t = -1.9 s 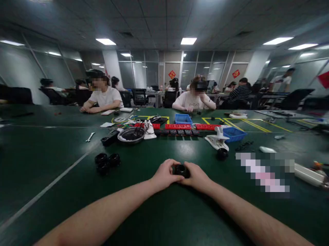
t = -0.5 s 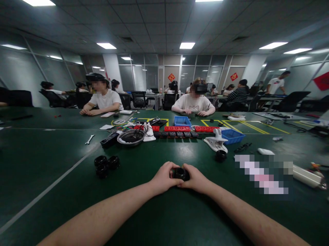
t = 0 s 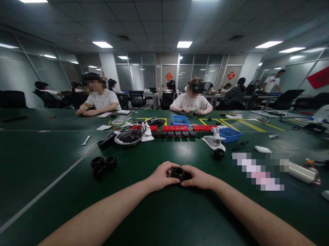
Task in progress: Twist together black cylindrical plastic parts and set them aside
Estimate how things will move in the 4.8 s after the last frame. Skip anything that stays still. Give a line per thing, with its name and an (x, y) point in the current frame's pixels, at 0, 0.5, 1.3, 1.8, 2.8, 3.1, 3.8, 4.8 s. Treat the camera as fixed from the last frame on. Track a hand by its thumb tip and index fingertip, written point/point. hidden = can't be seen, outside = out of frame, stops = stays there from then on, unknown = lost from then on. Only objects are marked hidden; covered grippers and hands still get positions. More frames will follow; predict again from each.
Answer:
right hand: (182, 186)/(176, 175) (182, 185)/(178, 177) (182, 184)/(176, 177) (182, 184)/(179, 177) (183, 186)/(178, 178) (184, 186)/(179, 179) (179, 186)/(175, 171) (174, 183)/(179, 173)

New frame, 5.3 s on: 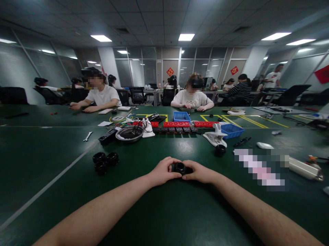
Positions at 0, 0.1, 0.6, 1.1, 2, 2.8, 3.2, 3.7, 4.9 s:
right hand: (183, 179)/(179, 172) (183, 179)/(178, 172) (178, 177)/(183, 171) (182, 179)/(177, 170) (175, 177)/(181, 167) (182, 177)/(179, 171) (178, 175)/(183, 170) (182, 179)/(175, 168) (181, 180)/(177, 167)

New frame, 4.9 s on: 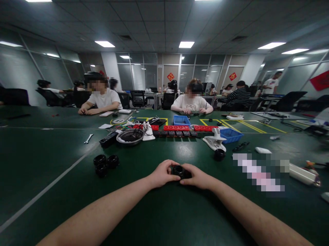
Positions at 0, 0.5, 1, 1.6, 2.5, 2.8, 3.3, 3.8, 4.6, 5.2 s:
right hand: (181, 184)/(177, 171) (183, 181)/(178, 175) (176, 179)/(182, 172) (182, 181)/(179, 176) (177, 183)/(178, 170) (181, 182)/(178, 174) (178, 181)/(182, 174) (179, 184)/(177, 173) (180, 183)/(183, 175) (182, 183)/(178, 174)

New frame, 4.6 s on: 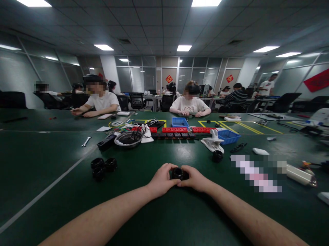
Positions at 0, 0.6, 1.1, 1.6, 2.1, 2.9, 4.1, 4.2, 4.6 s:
right hand: (178, 185)/(181, 177) (180, 186)/(176, 177) (182, 184)/(178, 177) (175, 179)/(181, 174) (180, 183)/(176, 176) (175, 181)/(181, 175) (175, 180)/(181, 175) (175, 184)/(179, 173) (181, 182)/(177, 175)

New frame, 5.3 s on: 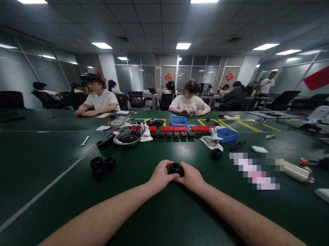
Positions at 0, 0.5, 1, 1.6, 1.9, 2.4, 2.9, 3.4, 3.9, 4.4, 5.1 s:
black flanged cylindrical plastic body: (176, 170) (176, 172) (176, 172) (175, 171) (172, 172) (172, 171) (171, 169) (174, 178) (243, 176) (227, 155) (226, 156)
black plastic threaded ring: (175, 167) (175, 169) (176, 169) (175, 167) (175, 168) (188, 160) (187, 165) (186, 167) (186, 167) (186, 167) (188, 175)
left hand: (177, 175)/(174, 165) (176, 178)/(177, 166) (176, 177)/(177, 166) (178, 177)/(174, 165) (178, 181)/(174, 166) (176, 179)/(173, 169) (175, 177)/(171, 167) (174, 189)/(172, 176) (176, 180)/(174, 172) (175, 179)/(174, 173) (174, 177)/(173, 177)
right hand: (174, 177)/(180, 172) (178, 182)/(174, 170) (179, 180)/(177, 175) (176, 185)/(179, 170) (177, 170)/(176, 154) (185, 165)/(187, 156) (181, 168)/(181, 164) (176, 186)/(179, 179) (236, 180)/(241, 180) (226, 156)/(232, 160) (186, 181)/(184, 171)

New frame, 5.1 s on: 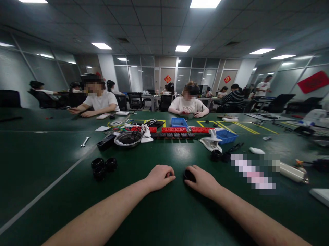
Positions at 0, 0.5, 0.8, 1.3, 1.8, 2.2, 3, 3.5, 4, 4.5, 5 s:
black plastic threaded ring: (189, 176) (239, 145) (234, 149) (230, 152) hidden hidden hidden hidden hidden hidden hidden
black cylindrical plastic fitting with ring: (97, 163) (97, 163) (97, 163) (97, 163) (97, 163) (97, 163) (110, 148) (162, 162) (178, 174) stops
left hand: (175, 177)/(174, 177) (176, 178)/(174, 177) (176, 179)/(174, 177) (176, 178)/(174, 177) (173, 167)/(173, 163) (104, 152)/(103, 143) (116, 154)/(114, 151) (165, 166)/(165, 159) (179, 182)/(183, 170) (182, 184)/(178, 172) (183, 184)/(182, 171)
right hand: (187, 181)/(185, 172) (234, 147)/(240, 139) (230, 147)/(232, 146) (225, 154)/(231, 145) (183, 172)/(183, 177) (184, 174)/(182, 172) (184, 175)/(182, 174) (184, 175)/(182, 171) (180, 188)/(177, 176) (178, 187)/(182, 179) (181, 188)/(177, 173)

